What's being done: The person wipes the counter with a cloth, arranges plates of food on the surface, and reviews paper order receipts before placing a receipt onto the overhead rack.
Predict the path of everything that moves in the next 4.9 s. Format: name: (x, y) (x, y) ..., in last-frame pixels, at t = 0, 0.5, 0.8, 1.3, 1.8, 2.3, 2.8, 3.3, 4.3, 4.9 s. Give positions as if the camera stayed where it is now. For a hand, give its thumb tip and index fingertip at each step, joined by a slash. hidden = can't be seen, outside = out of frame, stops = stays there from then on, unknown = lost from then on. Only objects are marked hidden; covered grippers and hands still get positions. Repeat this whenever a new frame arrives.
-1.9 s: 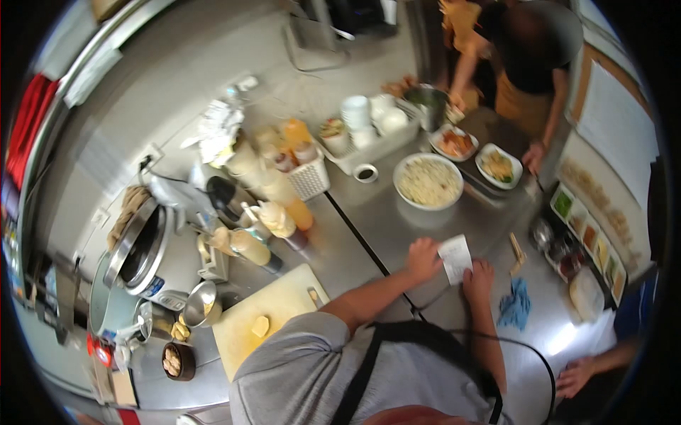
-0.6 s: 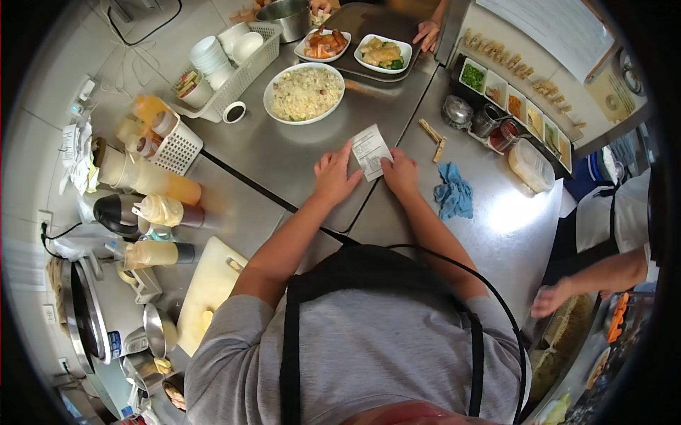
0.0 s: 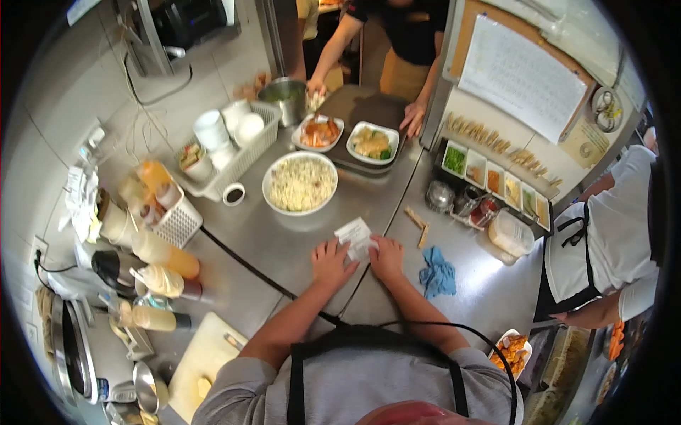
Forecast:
white paper order receipt: (355, 238) (359, 242) (359, 244) (359, 243) (359, 243) (359, 243) (360, 243) (373, 220) (360, 232) (352, 244)
right hand: (374, 250)/(374, 238) (381, 242)/(381, 239) (380, 249)/(379, 243) (377, 255)/(375, 249) (377, 256)/(376, 252) (377, 256)/(376, 252) (378, 249)/(378, 237) (390, 226)/(390, 222) (376, 241)/(378, 228) (367, 255)/(364, 243)

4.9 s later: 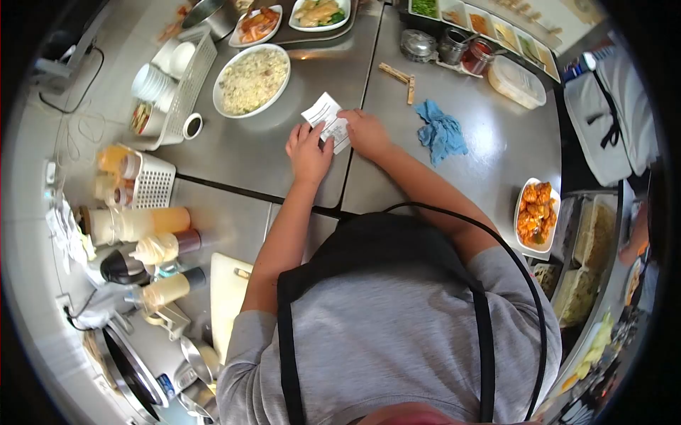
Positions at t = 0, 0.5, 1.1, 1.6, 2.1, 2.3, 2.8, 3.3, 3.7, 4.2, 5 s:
white paper order receipt: (328, 121) (337, 122) (335, 120) (308, 141) (305, 158) stops
square white bowl of orange glazed meat: (537, 215) (537, 215) (533, 215) (400, 97) (347, 95) stops
metal garnish spoon: hidden hidden hidden hidden hidden hidden hidden (504, 31) (507, 37) (408, 35) (362, 67)
left hand: (331, 141)/(322, 124) (336, 147)/(321, 126) (330, 143)/(320, 120) (293, 151)/(298, 147) (285, 167)/(289, 165) stops
right hand: (349, 128)/(341, 116) (520, 102)/(516, 90) (543, 245)/(543, 236) (428, 124)/(425, 116) (443, 50)/(441, 44) (494, 26)/(499, 27) (491, 16)/(490, 19) (505, 40)/(509, 44) (519, 42)/(519, 46) (437, 43)/(434, 43) (391, 69)/(390, 66)

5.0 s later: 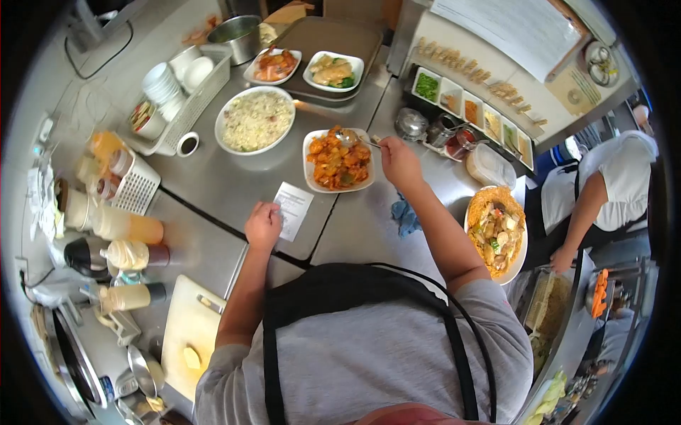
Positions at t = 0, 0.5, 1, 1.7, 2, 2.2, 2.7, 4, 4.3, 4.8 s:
white paper order receipt: (292, 210) (274, 220) (279, 190) (292, 172) (294, 174) (296, 174) (297, 173) (267, 200) (287, 178) (292, 195)
square white bowl of orange glazed meat: (338, 160) (338, 160) (338, 160) (339, 160) (338, 160) (338, 160) (338, 160) (346, 174) stops
blue cloth: (404, 216) (404, 216) (410, 211) (385, 168) (385, 168) (385, 177) (386, 171) (396, 177) (395, 182) (412, 183)
left hand: (271, 212)/(275, 207) (258, 212)/(263, 209) (288, 165)/(294, 166) (305, 151)/(310, 144) (308, 156)/(314, 148) (308, 156)/(315, 149) (308, 155)/(314, 147) (287, 169)/(297, 173) (303, 150)/(314, 160) (300, 165)/(312, 173)
right hand: (385, 147)/(384, 144) (488, 118)/(490, 116) (410, 186)/(411, 183) (378, 128)/(376, 125) (364, 131)/(365, 128) (363, 133)/(365, 129) (369, 132)/(363, 130) (394, 144)/(386, 141) (383, 150)/(375, 147) (387, 194)/(383, 183)

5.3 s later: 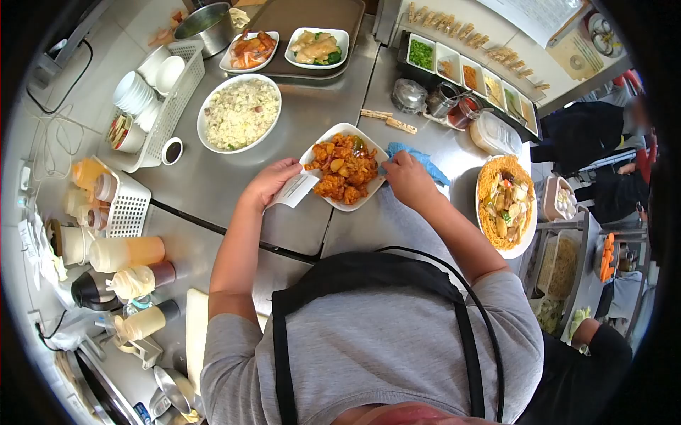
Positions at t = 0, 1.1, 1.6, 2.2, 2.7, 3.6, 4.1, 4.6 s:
white paper order receipt: (295, 189) (298, 211) (295, 210) (298, 211) (310, 210) (328, 170) (308, 175) (290, 186)
square white bowl of orange glazed meat: (344, 167) (332, 168) (330, 168) (330, 168) (330, 165) (321, 126) (321, 126) (323, 113)
blue cloth: (419, 163) (411, 166) (407, 176) (416, 177) (411, 183) (400, 196) (394, 190) (394, 190)
left hand: (301, 165)/(306, 166) (293, 185)/(296, 181) (295, 186)/(299, 177) (296, 187)/(299, 179) (300, 190)/(301, 184) (307, 156)/(303, 154) (280, 166)/(299, 166) (278, 188)/(278, 183)
right hand: (392, 176)/(387, 167) (445, 180)/(443, 163) (417, 148)/(414, 145) (381, 161)/(376, 153) (375, 190)/(368, 185) (373, 144)/(362, 134) (382, 141)/(379, 137) (365, 112)/(350, 123)

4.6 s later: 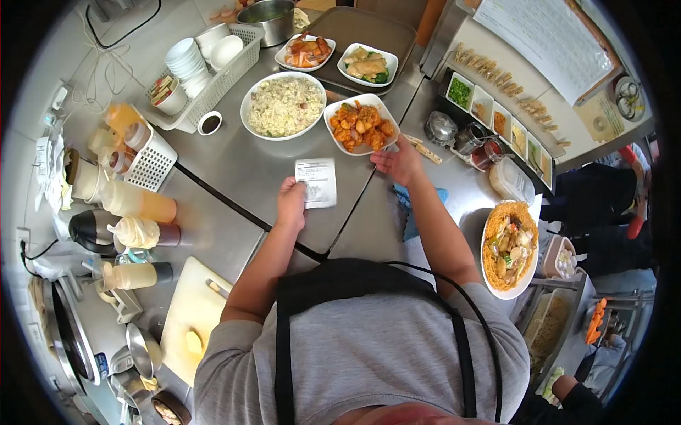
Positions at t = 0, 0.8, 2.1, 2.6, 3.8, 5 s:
left hand: (305, 181)/(306, 177) (318, 186)/(308, 166) (320, 198)/(315, 179) stops
right hand: (400, 133)/(383, 140) (351, 189)/(344, 187) (354, 182)/(349, 178) (344, 187)/(337, 183) (339, 192)/(331, 190) (344, 197)/(338, 188)

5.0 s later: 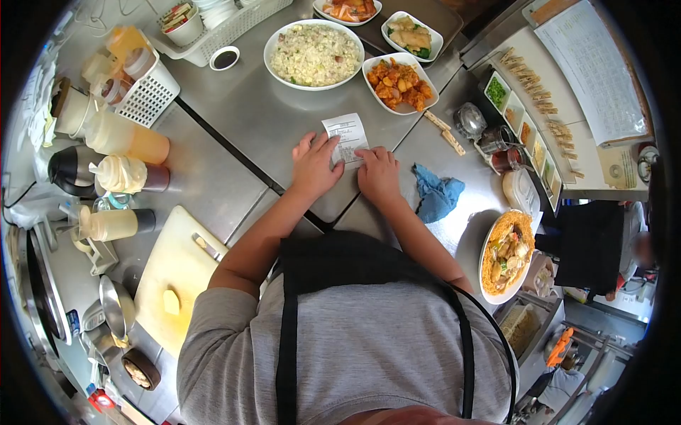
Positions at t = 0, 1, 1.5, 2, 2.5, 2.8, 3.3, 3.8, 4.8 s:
right hand: (365, 166)/(360, 155) (410, 148)/(408, 137) (375, 162)/(368, 159) (362, 160)/(353, 156) (405, 148)/(399, 143) (386, 155)/(379, 151) (368, 159)/(359, 156) (383, 153)/(378, 152) (445, 154)/(449, 147)

